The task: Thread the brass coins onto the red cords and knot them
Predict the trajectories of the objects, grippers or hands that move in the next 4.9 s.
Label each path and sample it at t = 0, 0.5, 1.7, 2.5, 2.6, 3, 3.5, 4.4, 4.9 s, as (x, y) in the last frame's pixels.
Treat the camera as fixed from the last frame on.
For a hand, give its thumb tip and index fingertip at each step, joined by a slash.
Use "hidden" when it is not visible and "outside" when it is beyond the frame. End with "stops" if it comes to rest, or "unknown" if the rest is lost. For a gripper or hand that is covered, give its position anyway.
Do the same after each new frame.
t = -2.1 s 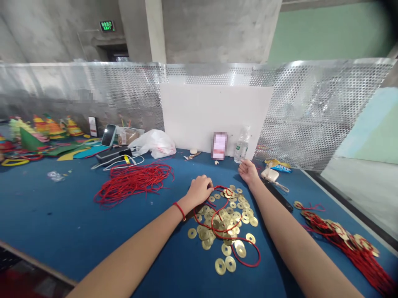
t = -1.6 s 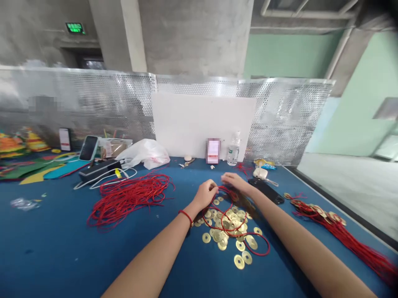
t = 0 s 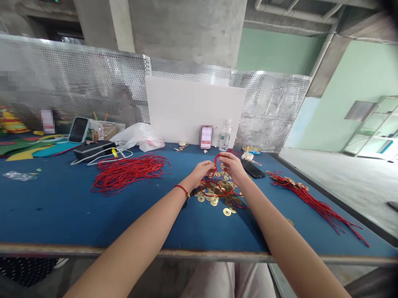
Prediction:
right hand: (219, 159)/(221, 154) (214, 164)/(216, 165) (216, 166)/(213, 167) (219, 164)/(215, 165) (217, 164)/(215, 166) (218, 167)/(215, 167) stops

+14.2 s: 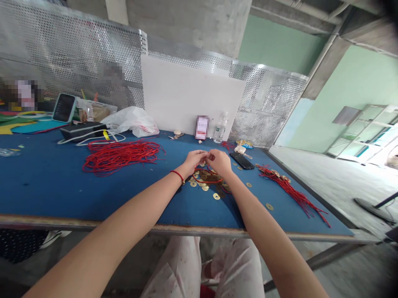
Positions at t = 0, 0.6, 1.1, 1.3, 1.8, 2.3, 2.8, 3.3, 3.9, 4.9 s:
right hand: (208, 159)/(208, 160) (209, 154)/(207, 160) (208, 157)/(208, 160) (209, 157)/(209, 160) (209, 156)/(210, 158) (210, 155)/(209, 156) (211, 153)/(208, 154) (210, 154)/(208, 154) (211, 154)/(207, 154) (210, 152)/(205, 152)

